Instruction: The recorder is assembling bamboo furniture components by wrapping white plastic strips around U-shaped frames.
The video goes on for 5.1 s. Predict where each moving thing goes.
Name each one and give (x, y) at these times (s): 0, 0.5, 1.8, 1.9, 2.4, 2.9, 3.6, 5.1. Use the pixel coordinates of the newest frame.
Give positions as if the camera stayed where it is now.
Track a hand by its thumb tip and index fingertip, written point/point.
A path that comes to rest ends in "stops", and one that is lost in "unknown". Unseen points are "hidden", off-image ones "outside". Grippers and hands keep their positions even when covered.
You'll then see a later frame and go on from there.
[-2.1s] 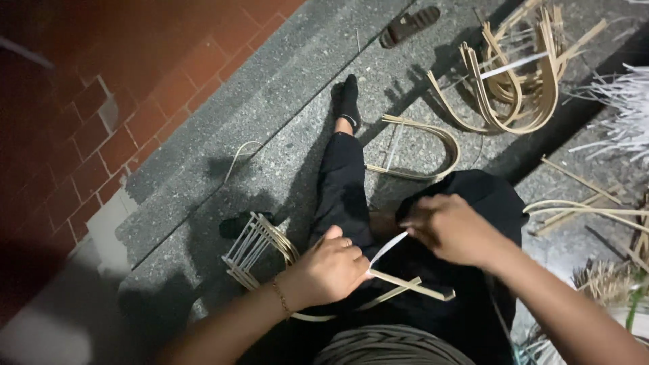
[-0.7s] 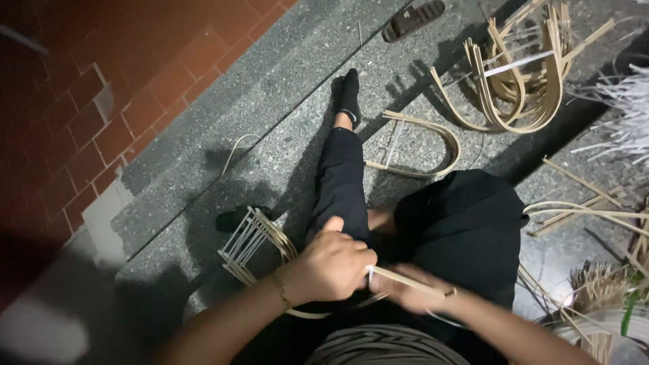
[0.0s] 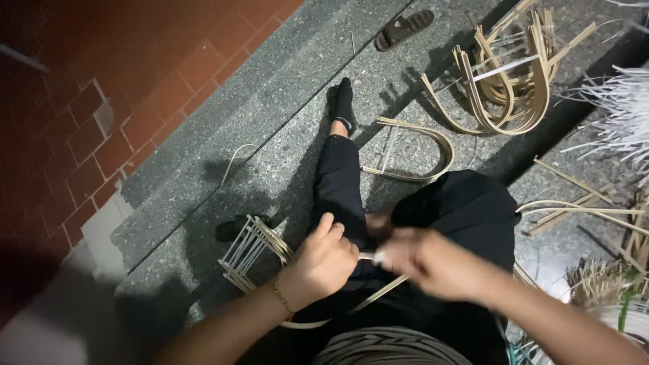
U-shaped bamboo frame with crossbar: (347, 310) (387, 302) (328, 319) (325, 320) (362, 302) (361, 304) (390, 314) (356, 306)
white plastic strip: (377, 258) (377, 295) (370, 278) (375, 285) (379, 278) (381, 256) (386, 294) (376, 294)
left hand: (354, 263)/(347, 260) (372, 303)/(360, 292) (359, 264)/(354, 263) (364, 270)/(359, 268) (372, 278)/(368, 275) (370, 281)/(362, 278) (375, 306)/(363, 300) (372, 277)/(364, 278)
right hand: (387, 267)/(381, 264) (387, 283)/(377, 285) (390, 301)/(380, 302) (386, 297)/(381, 302) (388, 277)/(387, 275) (394, 256)/(391, 258) (393, 285)/(396, 290) (390, 315)/(384, 317)

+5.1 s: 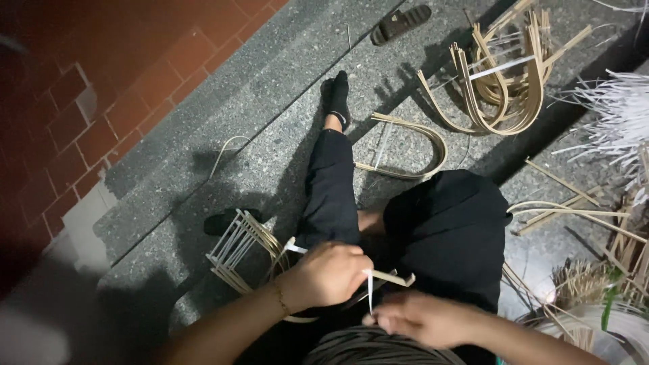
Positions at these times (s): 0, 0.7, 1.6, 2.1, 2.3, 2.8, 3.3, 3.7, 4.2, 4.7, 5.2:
U-shaped bamboo frame with crossbar: (350, 302) (386, 304) (355, 300) (341, 300) (341, 294) (342, 293) (340, 288) (339, 289) (338, 284) (334, 284) (339, 304)
white plastic strip: (370, 291) (419, 309) (379, 294) (384, 295) (387, 271) (385, 299) (385, 289) (383, 285) stops
left hand: (366, 274)/(359, 275) (376, 307)/(370, 296) (374, 275)/(365, 274) (378, 286)/(372, 283) (376, 291)/(367, 286) (381, 311)/(375, 300) (380, 290)/(373, 286) (380, 285)/(375, 284) (384, 295)/(381, 288) (382, 281)/(371, 277) (380, 272)/(373, 267)
right hand: (384, 312)/(377, 314) (390, 279)/(375, 273) (395, 317)/(383, 318) (393, 318)/(398, 325) (409, 276)/(400, 282) (393, 287)/(382, 289) (391, 294)/(393, 298) (395, 293)/(389, 298) (400, 289)/(387, 283) (398, 299)/(397, 304) (400, 305)/(394, 305)

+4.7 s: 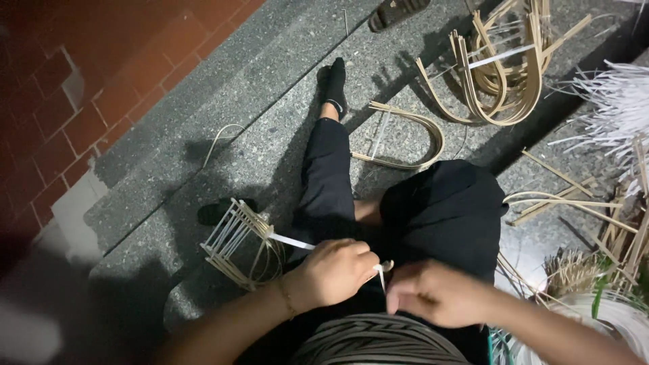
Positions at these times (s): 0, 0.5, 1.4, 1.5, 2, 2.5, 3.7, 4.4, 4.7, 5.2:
U-shaped bamboo frame with crossbar: (330, 279) (334, 299) (321, 308) (319, 308) (307, 301) (287, 306) (279, 307) (264, 279) stops
white plastic strip: (382, 280) (381, 278) (349, 207) (342, 202) (326, 237) (314, 203) (358, 279) (404, 228) (381, 272) (366, 224)
left hand: (378, 276)/(367, 272) (377, 267)/(370, 262) (354, 236)/(361, 230) (354, 237)/(363, 231) (367, 241)/(364, 230) (336, 235)/(340, 242) (361, 247)/(363, 238) (373, 256)/(377, 252) (377, 262)/(371, 253) (377, 266)/(378, 258)
right hand: (394, 294)/(392, 299) (395, 300)/(389, 300) (365, 251)/(356, 246) (364, 250)/(356, 246) (361, 256)/(356, 246) (350, 264)/(347, 264) (382, 293)/(368, 278) (396, 245)/(390, 250) (394, 293)/(387, 281) (373, 242)/(371, 250)

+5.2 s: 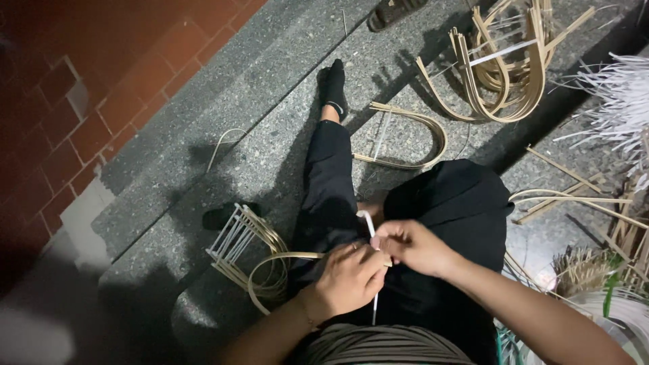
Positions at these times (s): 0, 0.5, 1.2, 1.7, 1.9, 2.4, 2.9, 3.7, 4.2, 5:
white plastic strip: (369, 225) (379, 269) (371, 266) (385, 254) (387, 258) (380, 253) (375, 258) (385, 254) (376, 266) (373, 279)
left hand: (382, 268)/(382, 260) (371, 252)/(374, 245) (373, 265)/(369, 257) (373, 280)/(371, 274) (372, 278)/(369, 274) (372, 277)/(370, 273) (372, 278)/(370, 271) (374, 276)/(372, 271) (371, 273)/(369, 267) (377, 270)/(377, 260)
right hand: (377, 243)/(376, 251) (399, 302)/(392, 290) (397, 291)/(387, 279) (399, 248)/(380, 250) (400, 247)/(388, 257) (387, 244)/(376, 238) (387, 247)/(371, 245) (396, 235)/(392, 230) (387, 265)/(383, 258) (387, 274)/(390, 255)

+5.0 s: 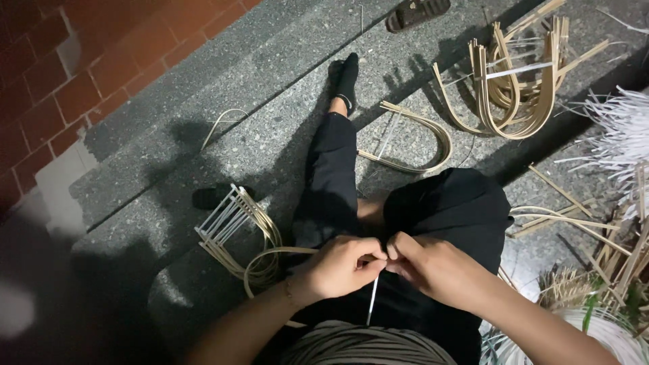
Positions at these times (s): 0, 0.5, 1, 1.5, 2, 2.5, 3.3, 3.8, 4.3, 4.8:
U-shaped bamboo frame with crossbar: (262, 274) (261, 276) (268, 275) (264, 291) (267, 292) (264, 292) (260, 290) (364, 262) (374, 265) (363, 253)
white plastic strip: (377, 276) (382, 265) (385, 262) (368, 246) (373, 240) (361, 258) (351, 253) (386, 201) (377, 203) (357, 200)
left hand: (383, 267)/(383, 257) (377, 267)/(375, 259) (378, 270)/(382, 266) (366, 244)/(369, 242) (363, 241)/(370, 240) (363, 241)/(368, 241) (353, 242)/(361, 239) (317, 163)/(352, 172) (341, 178)/(355, 168) (323, 195)/(328, 185)
right hand: (392, 273)/(398, 254) (392, 271)/(385, 262) (389, 254)/(388, 251) (386, 262)/(390, 256) (367, 259)/(374, 254) (356, 289)/(374, 280) (365, 302)/(377, 296) (467, 219)/(427, 205) (444, 217)/(418, 213) (584, 307)/(578, 298)

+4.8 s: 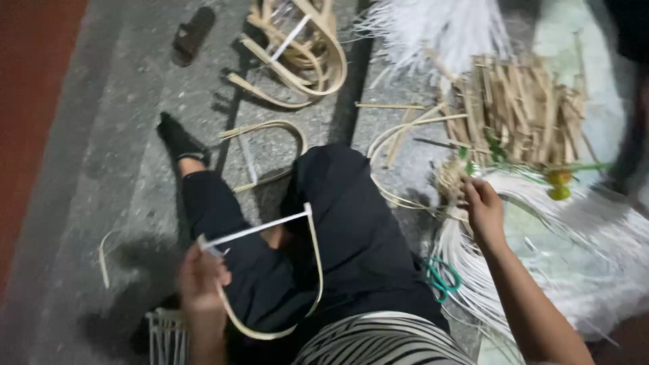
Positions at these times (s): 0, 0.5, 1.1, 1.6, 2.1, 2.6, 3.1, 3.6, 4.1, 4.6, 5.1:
U-shaped bamboo frame with crossbar: (266, 289) outside (182, 333) stops
white plastic strip: (256, 229) (105, 327) (160, 324) stops
long curved bamboo strip: (390, 142) (390, 142) (390, 142) (394, 185) (350, 287) (198, 241) (182, 244) (292, 317) (247, 352) (219, 361) (200, 356)
short bamboo crosspiece: hidden hidden hidden hidden hidden hidden (573, 89) (411, 166) (294, 247) (328, 242) (321, 262)
left hand: (207, 259)/(209, 244) outside (212, 336)/(200, 336) (222, 266)/(231, 257) (253, 209)/(249, 195) (198, 237)/(196, 230) (181, 244)/(181, 237) (255, 233)/(249, 216) (275, 256)/(265, 236) (255, 248)/(256, 233) (277, 243)/(280, 230)
right hand: (465, 185)/(459, 180) (424, 178)/(424, 175) (423, 212)/(414, 194) (418, 227)/(408, 208) (408, 218)/(399, 213) (563, 92)/(563, 91) (561, 94)/(562, 102) (425, 165)/(410, 162) (320, 244)/(308, 253) (323, 240)/(323, 250) (315, 270)/(324, 270)

